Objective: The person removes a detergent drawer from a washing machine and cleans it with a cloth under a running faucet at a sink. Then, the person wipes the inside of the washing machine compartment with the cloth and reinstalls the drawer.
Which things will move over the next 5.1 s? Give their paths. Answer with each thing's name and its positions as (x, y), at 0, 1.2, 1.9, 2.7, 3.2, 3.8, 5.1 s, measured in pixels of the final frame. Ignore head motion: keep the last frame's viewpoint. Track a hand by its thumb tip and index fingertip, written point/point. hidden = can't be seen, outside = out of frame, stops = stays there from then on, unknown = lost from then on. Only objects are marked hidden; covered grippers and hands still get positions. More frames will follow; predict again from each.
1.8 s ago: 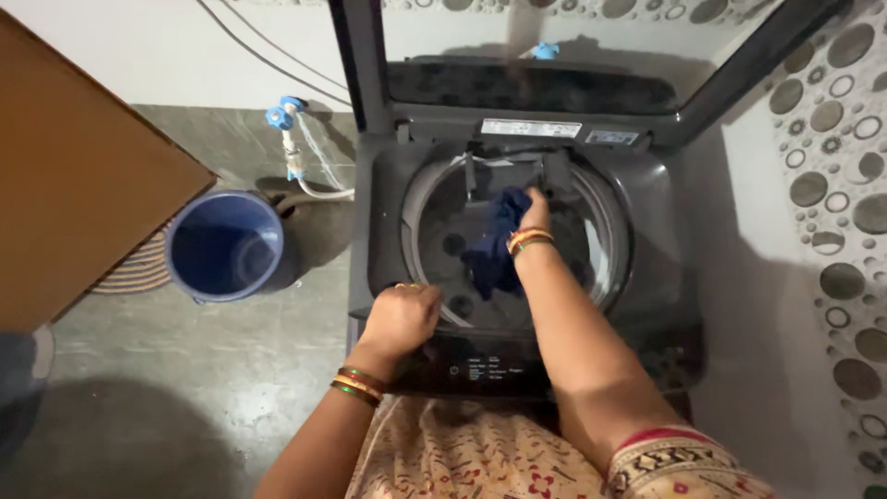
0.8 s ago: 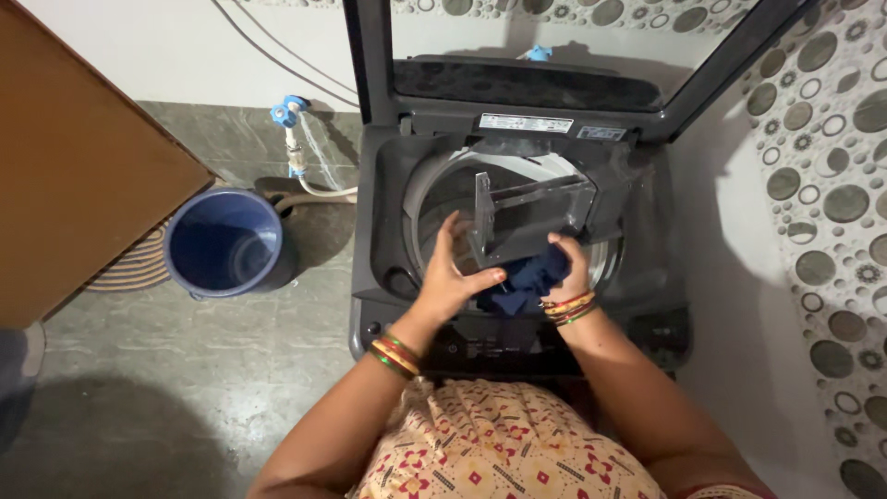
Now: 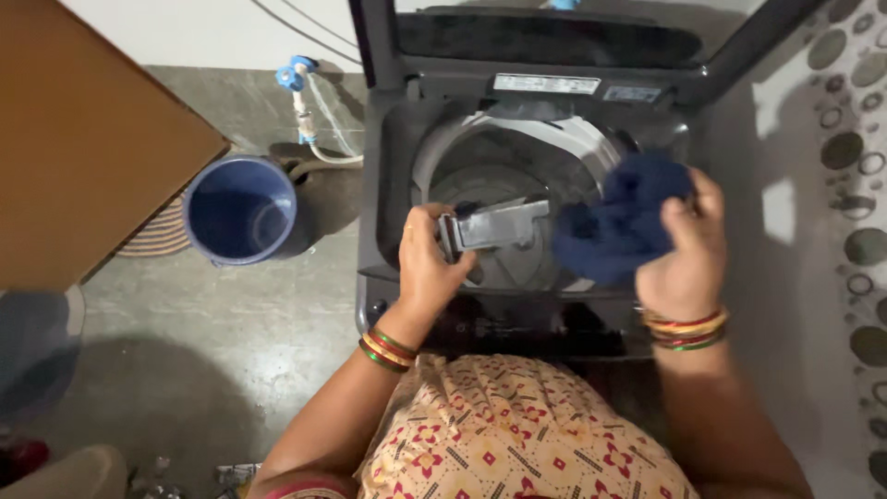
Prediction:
dark gray detergent drawer: (493, 227) (484, 229) (503, 236) (357, 239) (278, 267) (369, 301) (382, 282)
navy blue cloth: (624, 219) (540, 261) (549, 297) (701, 278) (489, 311) (560, 139) (546, 129)
left hand: (468, 248)/(445, 213) (477, 276)/(464, 258) (479, 334)/(479, 291) (322, 252)/(318, 225) (246, 289)/(253, 260) (341, 316)/(336, 292) (358, 302)/(341, 279)
right hand: (663, 209)/(666, 174) (545, 267)/(535, 245) (532, 287)/(521, 251) (725, 279)/(725, 246) (484, 283)/(492, 251) (553, 135)/(558, 114) (545, 139)/(549, 107)

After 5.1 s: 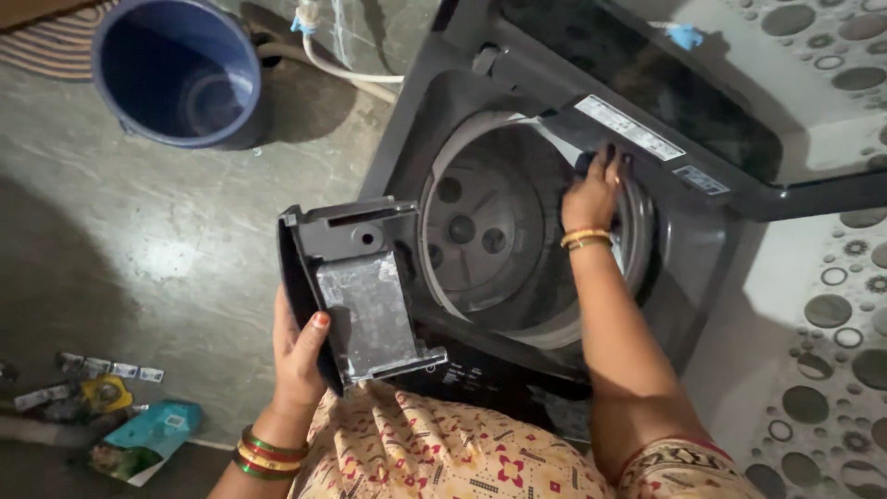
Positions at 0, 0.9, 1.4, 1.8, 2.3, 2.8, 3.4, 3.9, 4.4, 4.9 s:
dark gray detergent drawer: (358, 292) (358, 296) (357, 293) (352, 292) (377, 276) (390, 262) (429, 233) (430, 225) (425, 222) (143, 243)
navy blue cloth: (589, 166) (511, 183) (545, 230) (549, 240) (458, 284) (467, 352) (405, 309) (406, 299) (398, 297) (481, 350)
left hand: (322, 314)/(305, 267) (327, 317)/(308, 267) (320, 308)/(309, 264) (317, 311)/(309, 270) (338, 290)/(320, 254) (357, 260)/(347, 224) (397, 220)/(379, 186) (390, 225)/(387, 186) (387, 225)/(383, 184) (76, 282)/(116, 273)
right hand: (583, 176)/(604, 145) (530, 151)/(544, 121) (559, 217)/(556, 162) (563, 209)/(575, 189) (482, 261)/(481, 242) (463, 333)/(448, 329) (423, 332)/(397, 326) (407, 312)/(387, 308) (411, 318)/(388, 308) (469, 327)/(479, 280)

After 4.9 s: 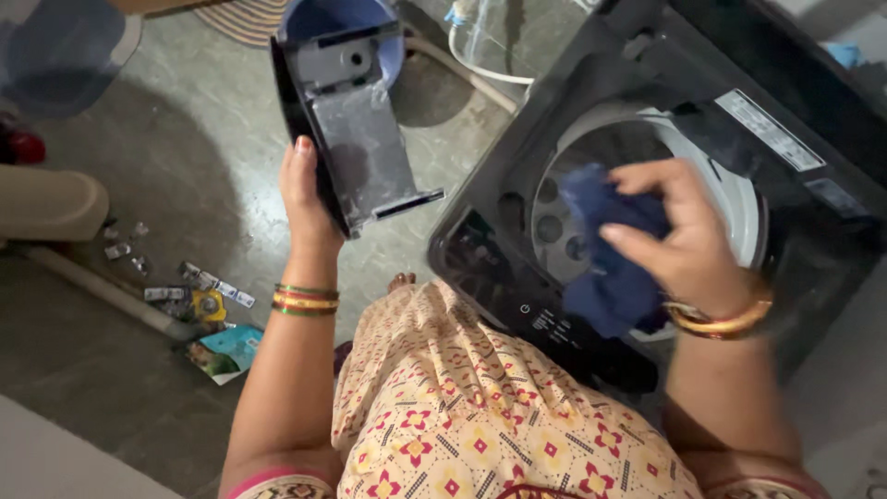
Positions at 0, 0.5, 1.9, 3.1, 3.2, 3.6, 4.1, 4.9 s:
dark gray detergent drawer: (349, 128) (307, 213) outside outside outside outside outside outside
navy blue cloth: (613, 249) (498, 212) hidden hidden hidden hidden hidden hidden
left hand: (303, 142)/(323, 147) (259, 228)/(281, 216) outside outside outside outside outside outside
right hand: (605, 229)/(627, 186) (505, 205)/(480, 186) outside outside outside outside outside outside

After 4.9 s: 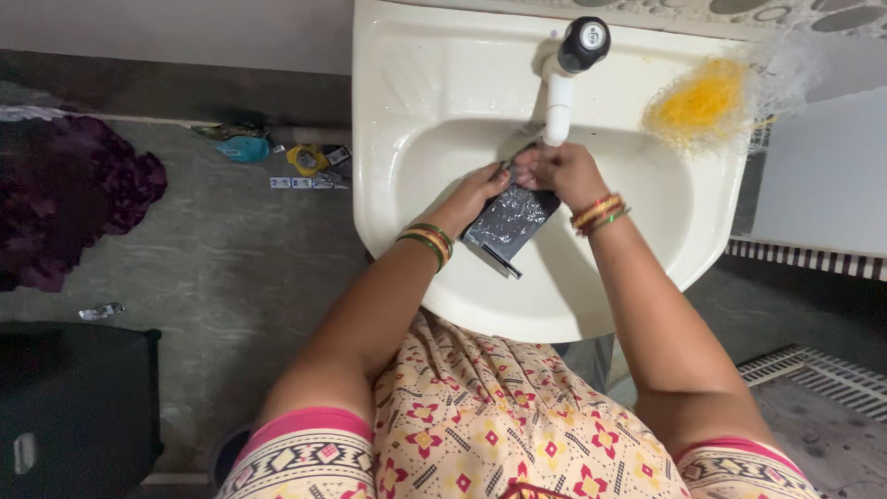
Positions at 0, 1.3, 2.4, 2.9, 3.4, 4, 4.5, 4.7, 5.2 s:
dark gray detergent drawer: (507, 215) (507, 215) (525, 196) (520, 184) (521, 187) (564, 194) (544, 191) stops
left hand: (505, 175)/(516, 173) (513, 177)/(512, 192) (506, 183)/(509, 154) (500, 201)/(500, 169) (504, 210)/(487, 193) (519, 180)/(504, 165) (504, 157)/(505, 160) (497, 158)/(500, 169) (510, 162)/(510, 170)
right hand: (533, 166)/(522, 159) (521, 229)/(539, 182) (524, 181)/(525, 175) (534, 176)/(533, 171) (530, 190)/(533, 183) (563, 221)/(566, 224) (520, 221)/(534, 172) (515, 215)/(519, 172) (547, 168)/(552, 151)

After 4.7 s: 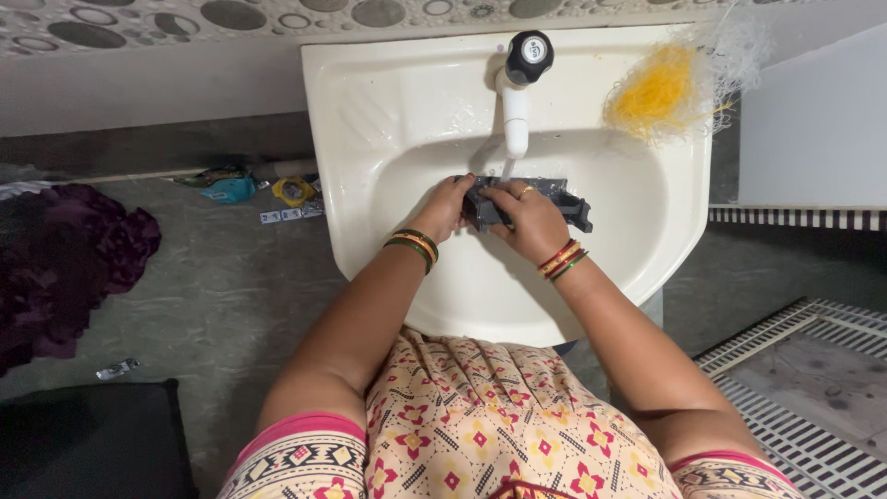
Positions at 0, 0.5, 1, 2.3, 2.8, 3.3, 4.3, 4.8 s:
dark gray detergent drawer: (527, 205) (523, 206) (530, 208) (514, 230) (515, 227) (516, 223) (536, 235) (560, 214)
left hand: (470, 175)/(476, 184) (481, 179)/(484, 185) (495, 195)/(486, 182) (471, 190)/(470, 204) (468, 187)/(470, 201) (469, 182)/(470, 198) (491, 201)/(495, 202) (505, 186)/(514, 181)
right hand: (492, 232)/(488, 191) (516, 181)/(520, 163) (527, 166)/(527, 157) (520, 177)/(509, 184) (519, 175)/(508, 184) (520, 172)/(510, 177) (537, 205)/(542, 178) (568, 212)/(590, 161)

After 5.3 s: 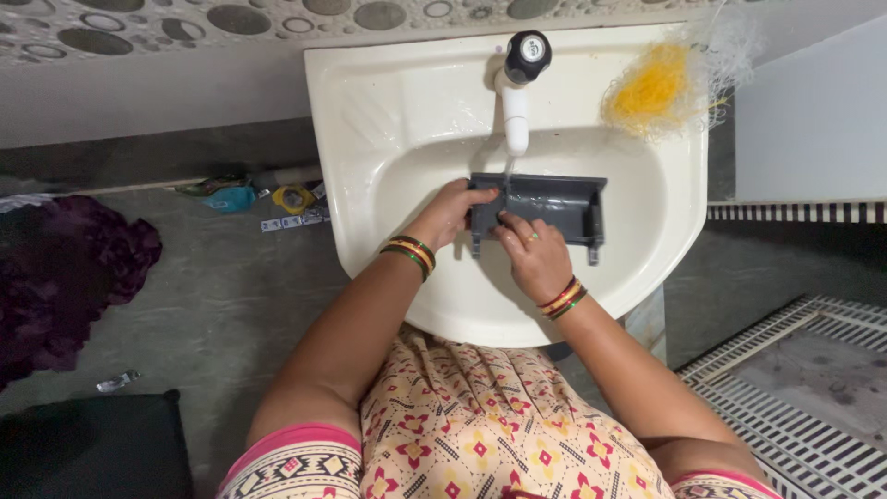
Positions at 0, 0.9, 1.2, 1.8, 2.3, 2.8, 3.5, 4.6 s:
dark gray detergent drawer: (538, 211) (517, 194) (518, 197) (518, 195) (520, 200) (520, 202) (518, 202) (530, 200)
left hand: (491, 189)/(492, 186) (467, 187)/(476, 163) (476, 190)/(478, 171) (470, 185)/(473, 170) (474, 191)/(478, 173) (473, 193)/(480, 176) (471, 196)/(477, 175) (479, 200)/(474, 189)
right hand: (513, 242)/(496, 229) (478, 220)/(495, 182) (484, 211)/(501, 184) (487, 242)/(487, 215) (487, 248)/(489, 229) (485, 252)/(485, 228) (484, 250)/(481, 218) (529, 227)/(541, 224)

